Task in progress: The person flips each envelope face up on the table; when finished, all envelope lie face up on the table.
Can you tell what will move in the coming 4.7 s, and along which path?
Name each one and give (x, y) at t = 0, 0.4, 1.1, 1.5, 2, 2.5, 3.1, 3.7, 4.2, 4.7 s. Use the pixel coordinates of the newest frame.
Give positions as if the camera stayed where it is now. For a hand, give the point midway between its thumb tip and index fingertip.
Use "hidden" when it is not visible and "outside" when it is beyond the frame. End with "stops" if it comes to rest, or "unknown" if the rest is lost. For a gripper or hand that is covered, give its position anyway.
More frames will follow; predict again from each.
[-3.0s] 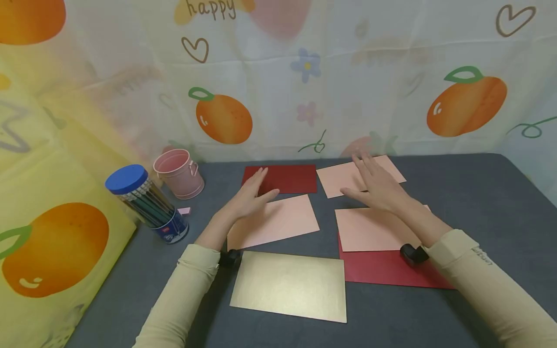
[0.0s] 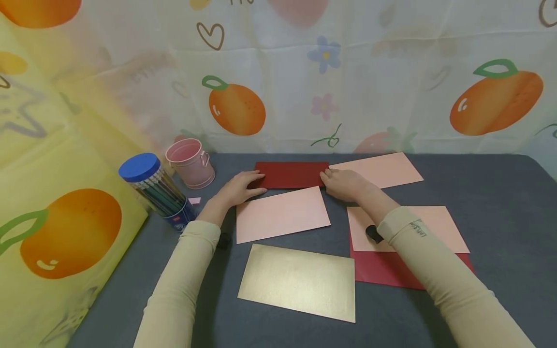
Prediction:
dark red envelope: (292, 175) (291, 173) (291, 170) (289, 169) (289, 170) (289, 170) (294, 164) (295, 154) (283, 146) (280, 159)
left hand: (260, 183) (257, 179) (252, 172) (249, 167) (248, 167) (247, 168) (267, 162) (279, 154) (267, 142) (246, 150)
right hand: (318, 181) (319, 177) (320, 172) (325, 173) (324, 173) (322, 174) (319, 151) (314, 144) (295, 179) (311, 169)

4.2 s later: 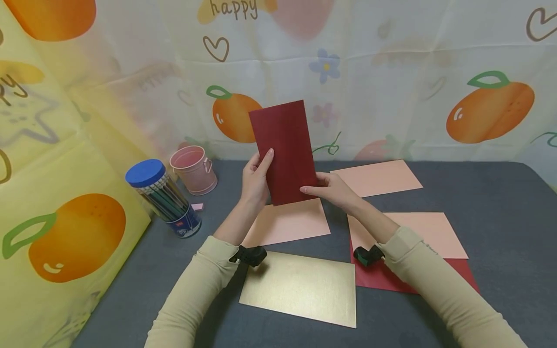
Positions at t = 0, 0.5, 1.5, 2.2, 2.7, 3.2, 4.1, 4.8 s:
dark red envelope: (285, 153) (280, 165) (280, 169) (283, 174) (282, 177) (283, 177) (278, 178) (278, 178)
left hand: (269, 149) (249, 156) (245, 172) (242, 180) (240, 183) (242, 186) (256, 211) (245, 232)
right hand: (296, 184) (312, 175) (313, 178) (314, 180) (311, 183) (312, 183) (304, 196) (309, 222)

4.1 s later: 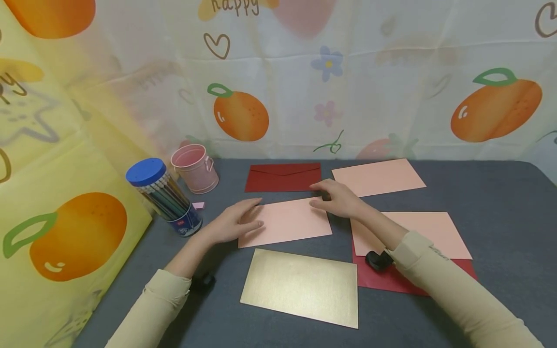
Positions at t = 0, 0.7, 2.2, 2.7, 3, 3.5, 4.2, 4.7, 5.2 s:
pink envelope with heart clasp: (285, 221) (284, 221) (285, 212) (287, 203) (286, 201) (291, 198) (290, 242) (285, 212) (272, 203)
left hand: (257, 211) (247, 231) (241, 219) (239, 204) (239, 198) (243, 197) (278, 209) (257, 193) (230, 190)
right hand: (306, 195) (310, 221) (311, 212) (312, 205) (313, 201) (320, 185) (301, 197) (302, 207) (308, 210)

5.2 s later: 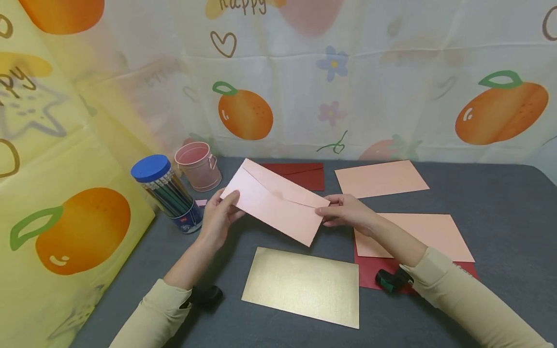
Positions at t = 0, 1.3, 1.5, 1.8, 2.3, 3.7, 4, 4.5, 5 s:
pink envelope with heart clasp: (275, 202) (280, 216) stops
gold envelope: (303, 286) (303, 286) (303, 286) (303, 286) (303, 286) (306, 285) (308, 285) (313, 266) (308, 246)
left hand: (234, 189) (237, 216) (237, 216) (237, 215) (247, 217) (282, 282) (282, 283) (281, 269) (277, 244)
right hand: (311, 210) (312, 203) (312, 203) (313, 204) (314, 205) (329, 296) (331, 297) (334, 272) (334, 242)

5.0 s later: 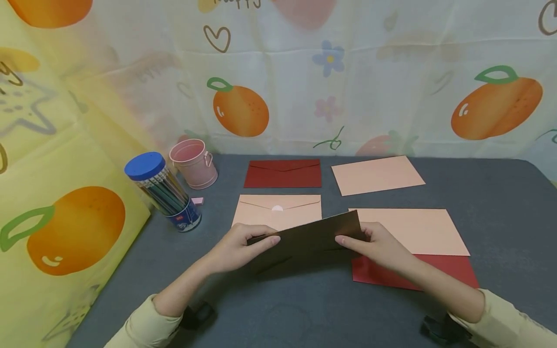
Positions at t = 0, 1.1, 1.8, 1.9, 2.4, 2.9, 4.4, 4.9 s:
gold envelope: (304, 245) (309, 226) (298, 279) (297, 275) (279, 261) (275, 268) (271, 267) (282, 269)
left hand: (274, 242) (281, 223) (276, 212) (273, 215) (243, 223) (235, 238) (235, 236) (277, 229)
right hand: (331, 239) (311, 248) (316, 279) (316, 274) (317, 253) (309, 249) (310, 246) (340, 236)

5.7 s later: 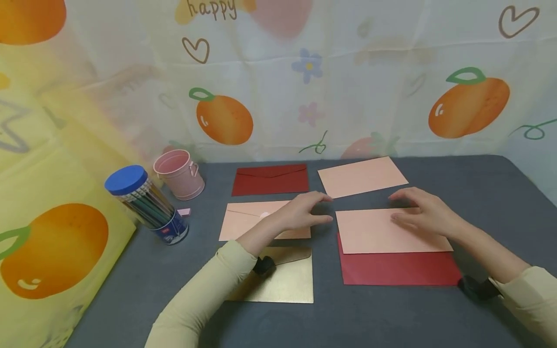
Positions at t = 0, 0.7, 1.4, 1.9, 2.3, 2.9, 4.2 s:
pale pink envelope: (363, 177) (361, 177) (360, 177) (362, 177) (363, 173) (359, 173) (354, 166)
left hand: (326, 210) (331, 189) (330, 188) (330, 188) (325, 180) (316, 178) (320, 176)
right hand: (384, 208) (372, 189) (376, 181) (387, 179) (391, 173) (391, 170) (385, 168)

